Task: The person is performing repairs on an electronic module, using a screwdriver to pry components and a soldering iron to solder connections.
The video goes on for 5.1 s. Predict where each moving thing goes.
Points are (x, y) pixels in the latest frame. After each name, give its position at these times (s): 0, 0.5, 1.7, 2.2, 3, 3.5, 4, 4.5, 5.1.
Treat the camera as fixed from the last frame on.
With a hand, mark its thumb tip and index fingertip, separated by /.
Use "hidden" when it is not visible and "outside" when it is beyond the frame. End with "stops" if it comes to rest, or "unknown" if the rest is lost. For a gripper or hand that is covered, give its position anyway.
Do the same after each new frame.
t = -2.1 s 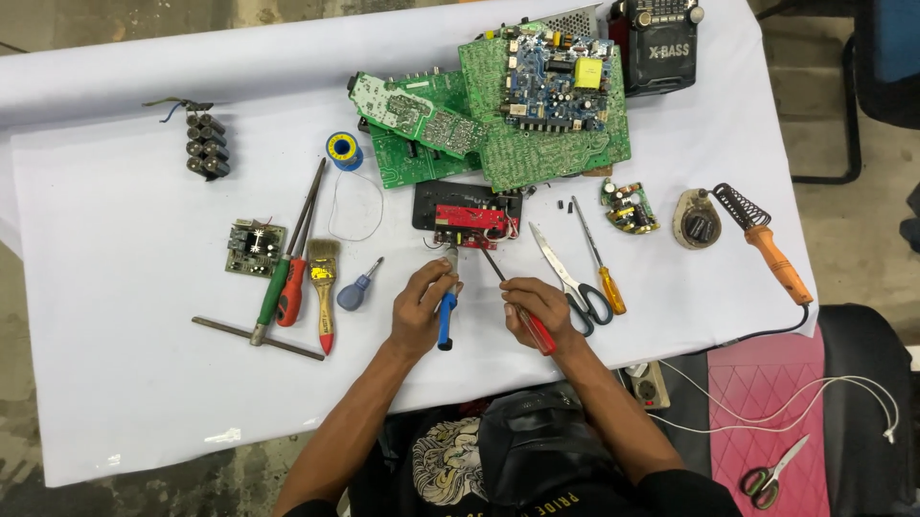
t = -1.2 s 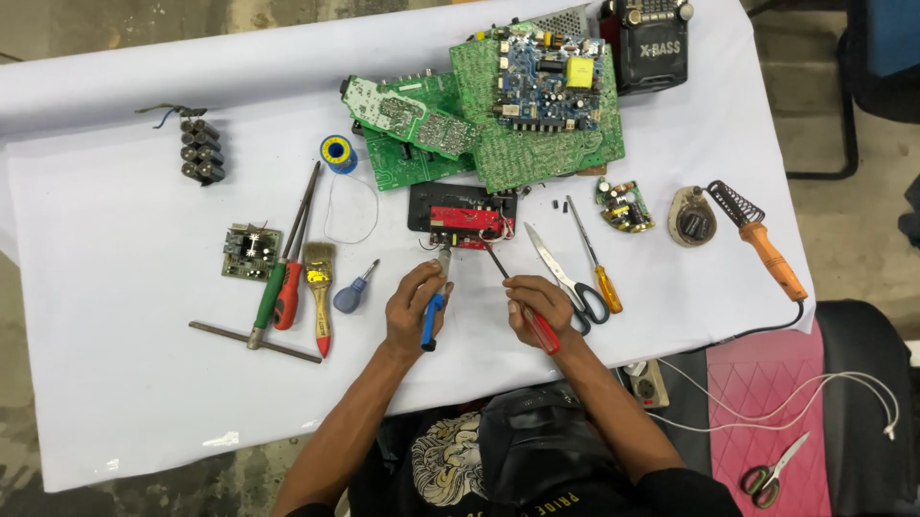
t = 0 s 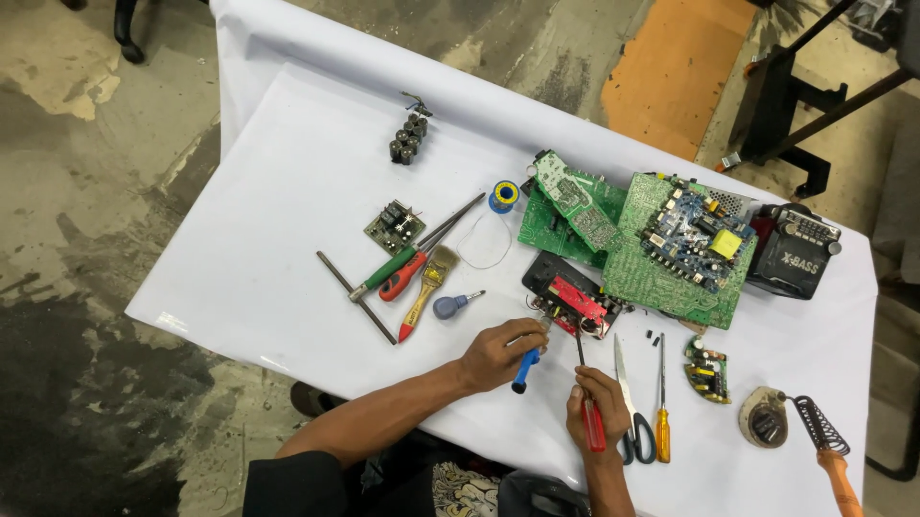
blue-handled craft knife: (532, 355) (531, 355) (530, 358) (537, 356) (519, 335) (518, 332) (520, 335) (523, 337) (526, 342)
left hand: (544, 350)/(542, 341) (543, 348)/(543, 337) (546, 350)/(547, 343) (551, 349)/(552, 342) (536, 329)/(536, 321) (537, 330)/(537, 319) (539, 331)/(540, 321) (540, 332)/(541, 322) (541, 337)/(544, 328)

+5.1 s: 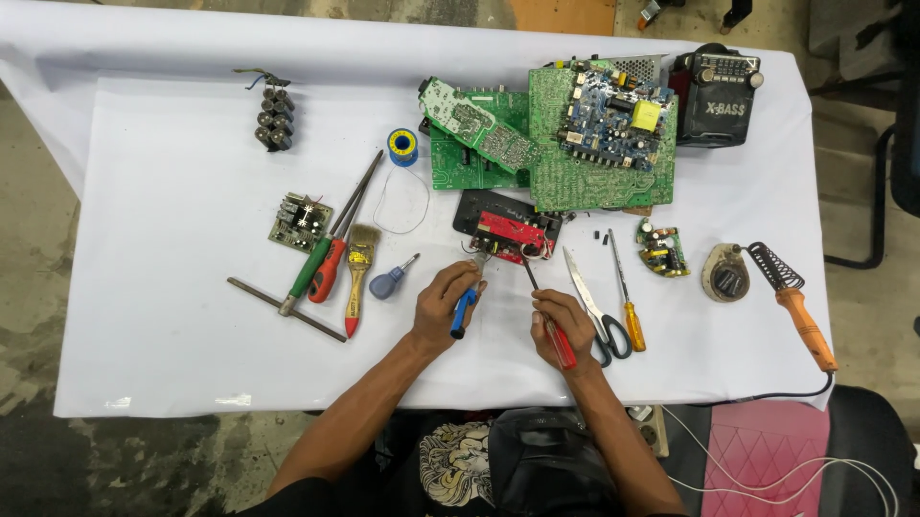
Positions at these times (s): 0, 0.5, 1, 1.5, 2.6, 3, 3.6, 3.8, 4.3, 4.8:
right hand: (534, 310)/(532, 306) (529, 316)/(527, 311) (532, 312)/(530, 307) (523, 316)/(520, 308) (519, 319)/(514, 313) (531, 321)/(528, 314) stops

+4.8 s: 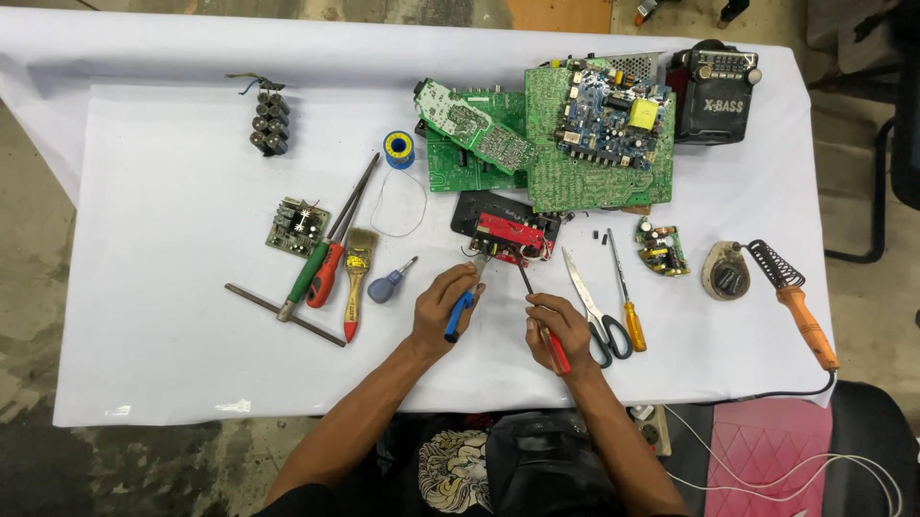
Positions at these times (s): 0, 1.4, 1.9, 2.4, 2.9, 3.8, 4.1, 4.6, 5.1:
blue-handled craft knife: (466, 299) (464, 306) (468, 301) (473, 303) (472, 305) (460, 303) (443, 300) (436, 227) (433, 229)
red-handled screwdriver: (543, 323) (547, 322) (544, 324) (546, 322) (545, 324) (549, 326) (567, 339) (596, 279) (586, 275)
left hand: (481, 287)/(478, 279) (483, 292)/(482, 284) (481, 287)/(480, 280) (486, 285)/(485, 280) (483, 290)/(483, 281) (481, 288)/(477, 281) (466, 280)/(461, 274) (460, 223)/(454, 210) (456, 219)/(446, 211)
right hand: (529, 318)/(527, 313) (531, 316)/(529, 311) (529, 319)/(526, 315) (530, 316)/(527, 312) (529, 318)/(526, 315) (532, 317)/(530, 313) (554, 333)/(549, 327) (589, 265)/(579, 263) (576, 259)/(579, 252)

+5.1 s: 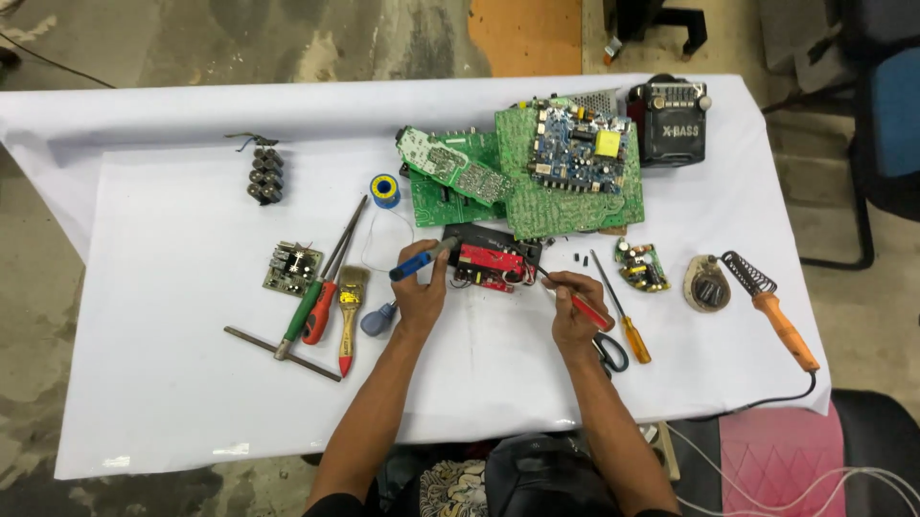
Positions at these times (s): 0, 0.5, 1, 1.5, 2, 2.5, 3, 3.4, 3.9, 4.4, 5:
red-handled screwdriver: (571, 297) (572, 294) (582, 262) (562, 263) stops
right hand: (559, 283)/(563, 276) (560, 287)/(582, 272) (580, 258)/(585, 248) (559, 260)/(565, 253) (565, 264)/(569, 254) (567, 264)/(571, 254) (561, 263)/(566, 254) (559, 265)/(568, 257) (562, 266)/(567, 256) (560, 261)/(566, 253) (563, 258)/(562, 252)

